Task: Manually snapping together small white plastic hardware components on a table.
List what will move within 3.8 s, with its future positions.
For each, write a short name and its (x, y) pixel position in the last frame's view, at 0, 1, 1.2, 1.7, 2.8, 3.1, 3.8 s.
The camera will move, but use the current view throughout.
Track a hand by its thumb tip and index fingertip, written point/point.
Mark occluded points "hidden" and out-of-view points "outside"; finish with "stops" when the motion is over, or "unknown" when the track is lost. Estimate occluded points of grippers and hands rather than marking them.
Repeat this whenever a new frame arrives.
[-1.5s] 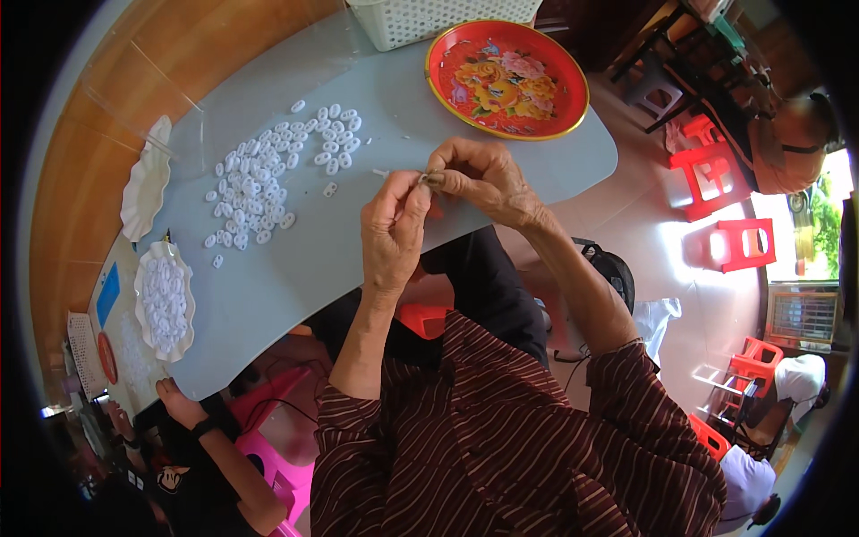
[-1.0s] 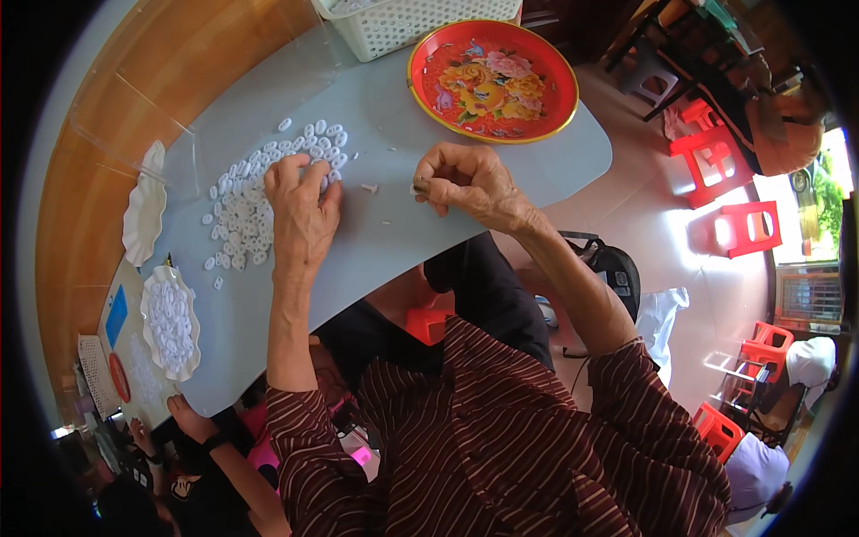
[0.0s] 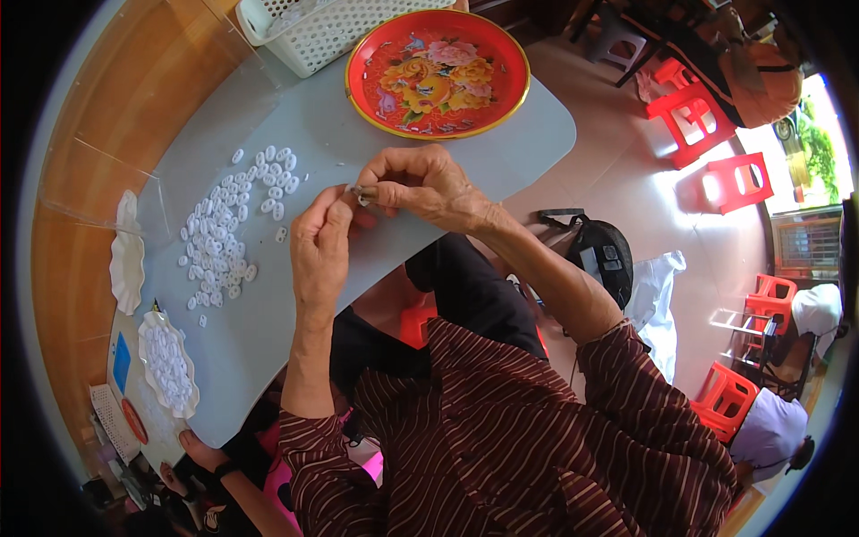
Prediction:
left hand: (345, 193)/(360, 198) (332, 188)/(340, 210) (340, 189)/(343, 206) (347, 190)/(354, 199) (346, 190)/(351, 207) (346, 189)/(351, 208) (347, 200)/(352, 218)
right hand: (368, 192)/(368, 195) (372, 201)/(363, 178) (373, 200)/(363, 176) (375, 197)/(364, 175) (364, 211)/(352, 185) (364, 217)/(354, 186) (364, 225)/(366, 196)

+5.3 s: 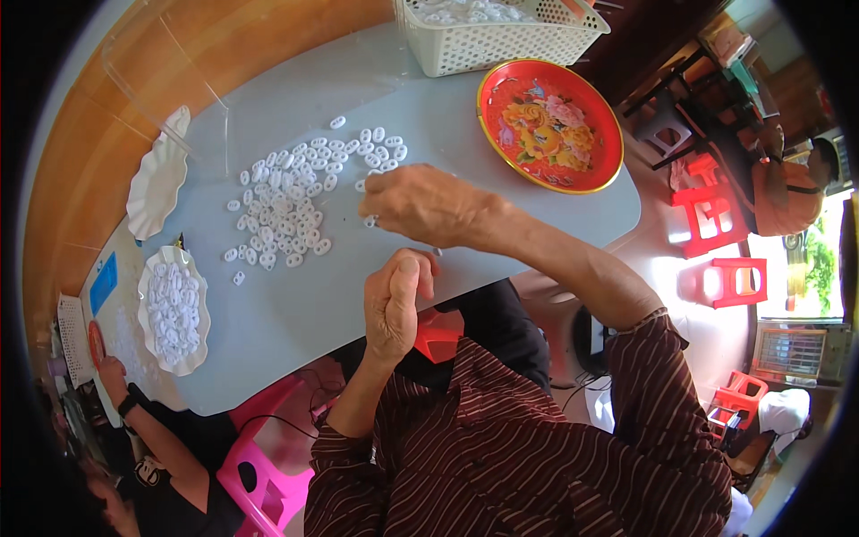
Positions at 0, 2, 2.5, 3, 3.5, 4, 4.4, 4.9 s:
white oval plastic shell half: (369, 220) (470, 237) (449, 230) (452, 234) stops
left hand: (406, 260)/(426, 284) (448, 236)/(449, 243) (427, 225)/(435, 233) (432, 232)/(437, 240) (443, 234)/(441, 249) (443, 237)/(440, 250) (445, 239)/(442, 247) (441, 237)/(441, 242)
right hand: (387, 221)/(380, 213) (524, 139)/(531, 131) (452, 218)/(449, 220) (450, 222)/(443, 209) (454, 232)/(449, 208) (454, 228)/(448, 213) (448, 225)/(449, 229) (452, 219)/(449, 228)

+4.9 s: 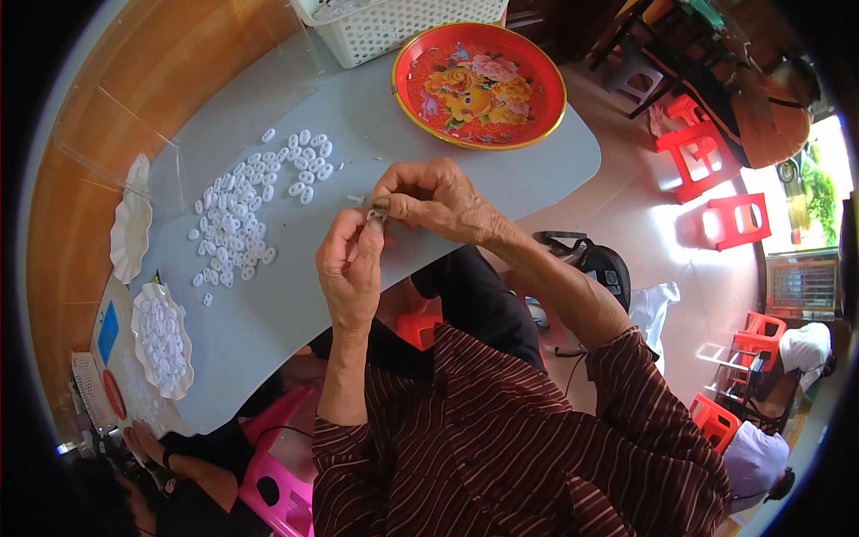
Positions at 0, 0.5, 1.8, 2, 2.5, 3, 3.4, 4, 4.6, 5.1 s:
white oval plastic shell half: (376, 216) (376, 214) (377, 197) (376, 199) (378, 198) (381, 185) (384, 184) (380, 188) (381, 190) (387, 181)
white oval two-hole plastic cap: (306, 195) (306, 195) (319, 198) (330, 181) (337, 175) (347, 179) (356, 183) (372, 190) (369, 184) (381, 174)
left hand: (375, 220)/(378, 226) (374, 214)/(379, 217) (320, 207)/(314, 201) (328, 203)/(324, 198) (325, 190)/(331, 165) (343, 197)/(339, 184) (373, 198)/(365, 184) (361, 184)/(366, 180) (356, 167)/(359, 168) (355, 160)/(366, 163)
right hand: (380, 199)/(384, 209) (379, 198)/(388, 210) (382, 203)/(383, 203) (382, 203)/(383, 200) (380, 201)/(380, 200) (388, 189)/(386, 189) (388, 183)/(388, 186) (390, 181)/(388, 184) (385, 195)/(384, 177) (393, 183)/(390, 166)

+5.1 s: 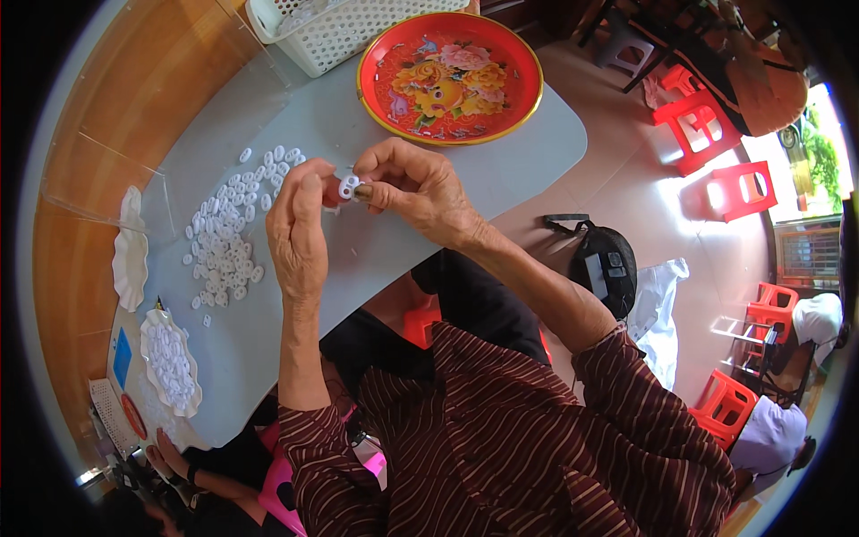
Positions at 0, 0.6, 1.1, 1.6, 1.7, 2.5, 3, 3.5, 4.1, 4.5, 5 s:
white oval plastic shell half: (357, 192) (354, 201) (353, 208) (356, 216) (356, 216) hidden hidden hidden hidden hidden hidden
white oval two-hole plastic cap: (348, 187) (347, 192) (347, 200) (351, 212) (351, 212) hidden hidden hidden hidden hidden hidden
left hand: (320, 176)/(334, 176) (333, 191)/(341, 200) (331, 197)/(336, 212) (337, 208)/(345, 218) (338, 208)/(348, 216) (337, 199)/(356, 218) (321, 259)/(344, 273) (319, 271)/(342, 280) (323, 265)/(338, 271) (267, 258)/(272, 247) (267, 283)/(264, 267)
right hand: (361, 193)/(359, 176) (362, 201)/(356, 178) (353, 226)/(344, 193) (353, 232)/(354, 201) (353, 233)/(355, 202) (332, 21)/(328, 26) (268, 157)/(262, 156) (280, 248)/(268, 247) (277, 233)/(268, 230) (273, 223)/(274, 225) (261, 222)/(260, 219)

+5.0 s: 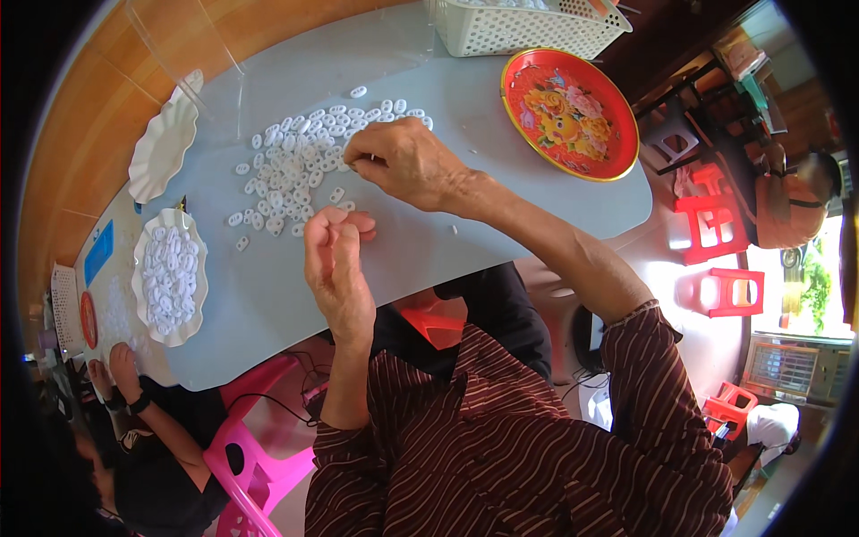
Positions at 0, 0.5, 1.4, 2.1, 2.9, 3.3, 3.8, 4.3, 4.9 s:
white oval plastic shell half: hidden (359, 175) (418, 186) (433, 204) (438, 202) (444, 201) (447, 200) (460, 210) (459, 207)
left hand: (349, 226)/(347, 209) (360, 221)/(369, 216) (417, 190)/(424, 196) (429, 201)/(437, 222) (436, 201)/(442, 221) (445, 202)/(447, 216) (446, 203)/(443, 219) (462, 210)/(457, 228) (462, 210)/(459, 221)
right hand: (361, 163)/(359, 159) (366, 162)/(362, 159) (444, 190)/(436, 183) (553, 117)/(553, 113) (529, 141)/(524, 130) (459, 185)/(455, 187) (460, 188)/(456, 174) (468, 200)/(463, 202) (470, 193)/(464, 205)

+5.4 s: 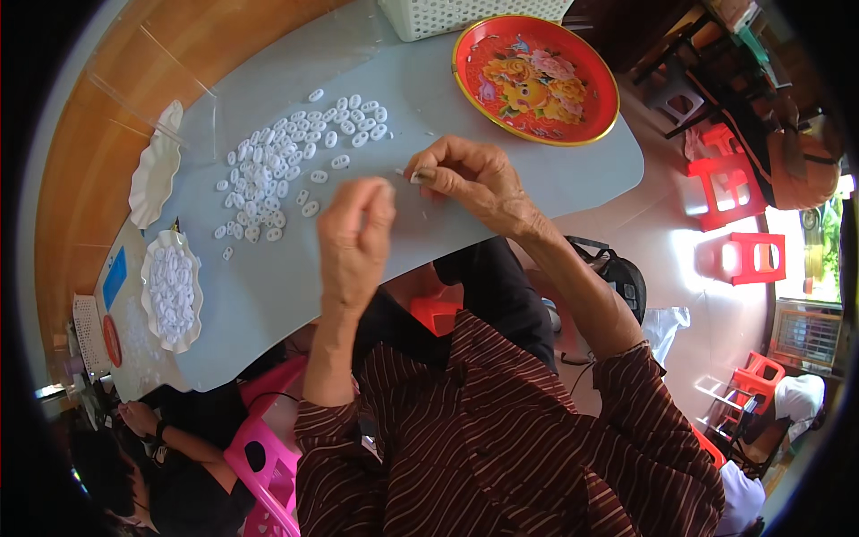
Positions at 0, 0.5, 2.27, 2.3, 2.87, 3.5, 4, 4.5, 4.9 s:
white oval two-hole plastic cap: (340, 161) (340, 154) (419, 160) (418, 159) (413, 165) (417, 169) (417, 173) (416, 182) (407, 178)
left hand: (384, 191)/(385, 191) (335, 165)/(338, 152) (411, 148)/(408, 170) (407, 146)/(407, 169) (400, 156)/(400, 173) (405, 164)/(397, 182) (403, 166)/(397, 184) (402, 172)/(396, 192) (397, 175)/(399, 191)
right hand: (423, 169)/(421, 175) (423, 177)/(418, 180) (426, 174)/(421, 150) (426, 173)/(422, 150) (414, 192)/(414, 156) (415, 194)/(411, 164) (415, 195)/(419, 167) (414, 199)/(422, 178) (416, 186)/(413, 175)

